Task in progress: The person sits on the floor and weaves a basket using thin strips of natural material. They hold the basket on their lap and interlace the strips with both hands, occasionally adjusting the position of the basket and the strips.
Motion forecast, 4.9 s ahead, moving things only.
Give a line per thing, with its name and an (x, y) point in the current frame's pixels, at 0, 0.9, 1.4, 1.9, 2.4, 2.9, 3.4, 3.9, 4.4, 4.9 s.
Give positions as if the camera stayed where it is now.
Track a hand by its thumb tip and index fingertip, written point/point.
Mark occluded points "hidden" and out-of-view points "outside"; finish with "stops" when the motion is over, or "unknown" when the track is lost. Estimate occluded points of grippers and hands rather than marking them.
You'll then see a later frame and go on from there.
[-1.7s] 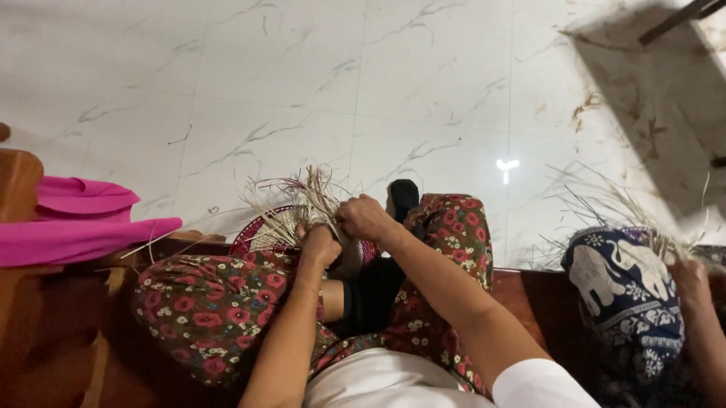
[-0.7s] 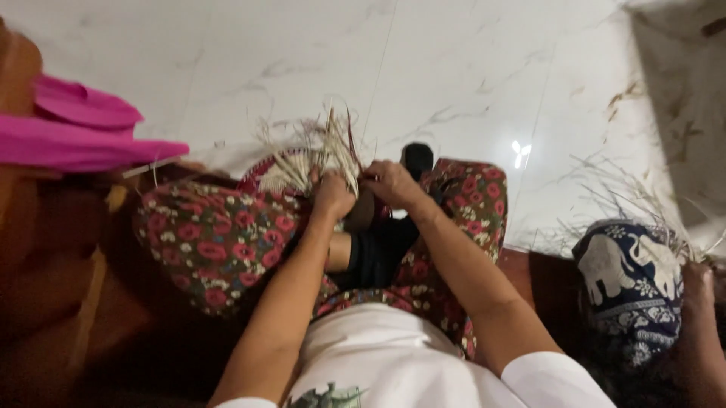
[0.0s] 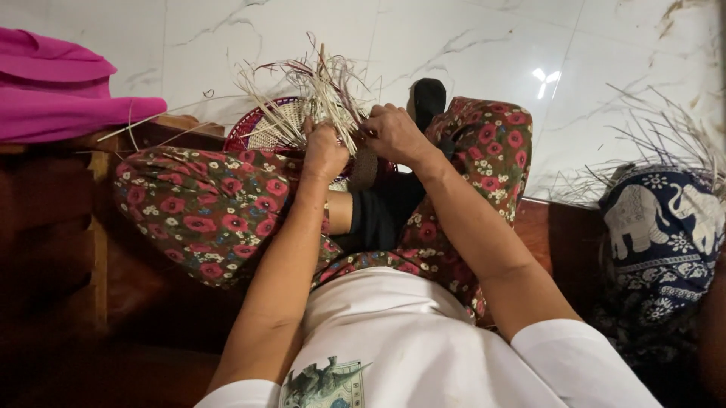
round cream and maroon woven basket with loose strips: (306, 138) (306, 135) (312, 138) (315, 140) (318, 140) (318, 139) (321, 142) (326, 140) (320, 139) (317, 139)
left hand: (340, 141)/(336, 140) (342, 139)/(341, 140) (355, 145)/(344, 148) (345, 149)/(343, 147) (347, 140)/(339, 133) (351, 153)/(340, 148) (350, 156)/(346, 153) (361, 156)/(360, 154) (352, 143)/(345, 146) (354, 149)/(353, 149)
right hand: (367, 138)/(374, 138) (358, 129)/(366, 126) (356, 124)/(360, 121) (371, 140)/(372, 138) (371, 139)/(371, 138) (369, 129)/(370, 127) (370, 131)/(370, 126) (379, 135)/(377, 134) (375, 131)/(374, 128) (366, 118)/(372, 124)

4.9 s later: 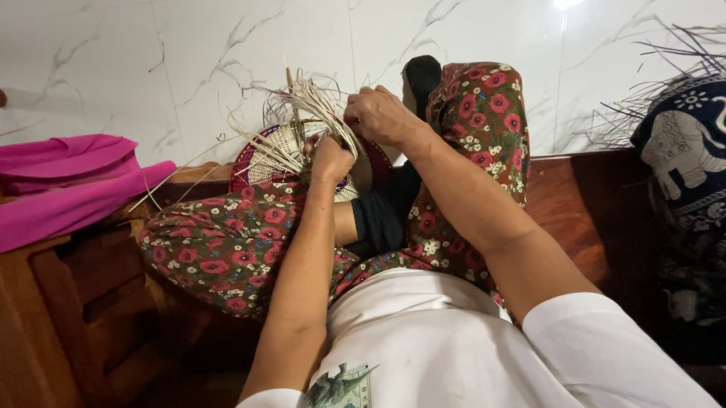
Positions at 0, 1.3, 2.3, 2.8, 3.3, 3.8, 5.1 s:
round cream and maroon woven basket with loose strips: (309, 156) (304, 164) (301, 163) (299, 164) (288, 165) (280, 184) (300, 169)
left hand: (347, 155)/(348, 154) (348, 147)/(345, 149) (345, 158)/(345, 157) (338, 162)/(339, 162) (327, 141)/(332, 145) (328, 132)/(331, 139) (359, 137)/(354, 135)
right hand: (346, 123)/(354, 126) (361, 141)/(357, 142) (336, 134)/(328, 130) (348, 135)/(342, 136) (317, 176)/(341, 157) (280, 119)/(276, 128) unknown

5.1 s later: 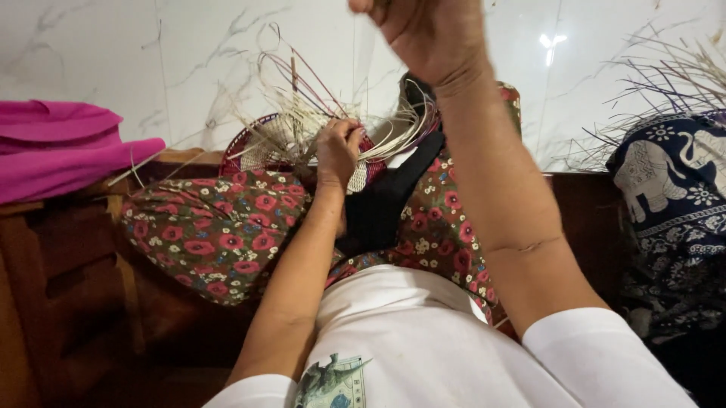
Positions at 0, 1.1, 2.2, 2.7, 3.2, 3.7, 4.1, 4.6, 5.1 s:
left hand: (365, 129)/(360, 126) (360, 104)/(340, 121) (373, 103)/(344, 128) (374, 112)/(367, 122) (378, 102)/(350, 130) (360, 125)/(355, 134) (384, 93)/(379, 118) (352, 118)/(339, 122) (194, 105)/(191, 107)

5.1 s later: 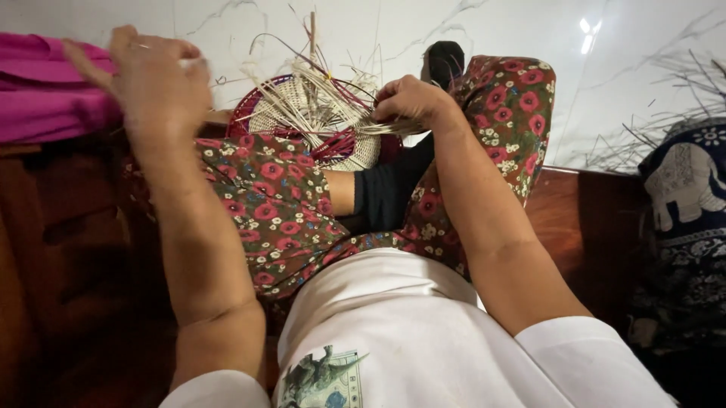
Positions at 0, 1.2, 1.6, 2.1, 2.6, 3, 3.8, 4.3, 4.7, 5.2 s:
round cream and maroon woven basket with loose strips: (314, 122) (297, 129) (300, 127) (300, 127) (302, 125) (306, 125) (315, 122) (320, 125) stops
left hand: (213, 63)/(210, 65) (329, 130)/(333, 129) (323, 126)/(335, 127) (321, 124)/(322, 122) (327, 115)/(327, 121) (327, 114)/(326, 120) (337, 116)/(333, 124) (335, 117)/(340, 116) (337, 118)/(342, 122) (331, 140)/(323, 138)
right hand: (374, 115)/(374, 110) (357, 120)/(354, 101) (360, 106)/(367, 111) (357, 107)/(362, 112) (358, 108)/(362, 107) (357, 106)/(361, 106) (363, 107)/(363, 108) stops

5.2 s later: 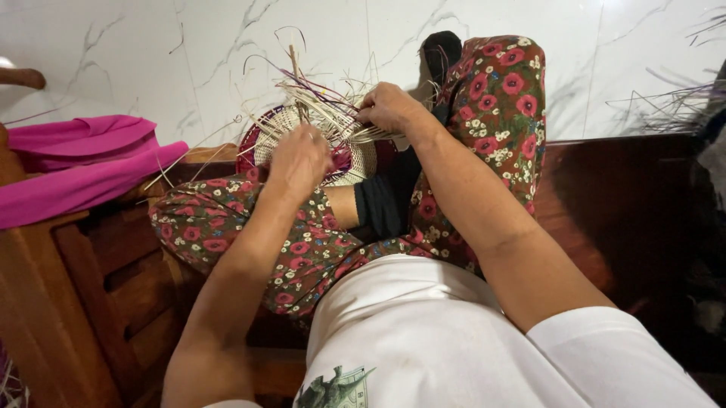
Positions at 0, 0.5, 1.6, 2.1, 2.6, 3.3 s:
round cream and maroon woven basket with loose strips: (318, 144) (316, 143) (287, 136) (297, 130) (298, 135) (297, 136)
left hand: (330, 157)/(322, 156) (142, 190)/(147, 191) (327, 126)/(323, 130) (330, 127)/(326, 125) (338, 131)/(332, 127) (335, 134)/(337, 129)
right hand: (357, 119)/(358, 117) (358, 117)/(360, 116) (322, 146)/(286, 108) (340, 128)/(346, 120) (324, 123)/(334, 113) (341, 132)/(345, 124)

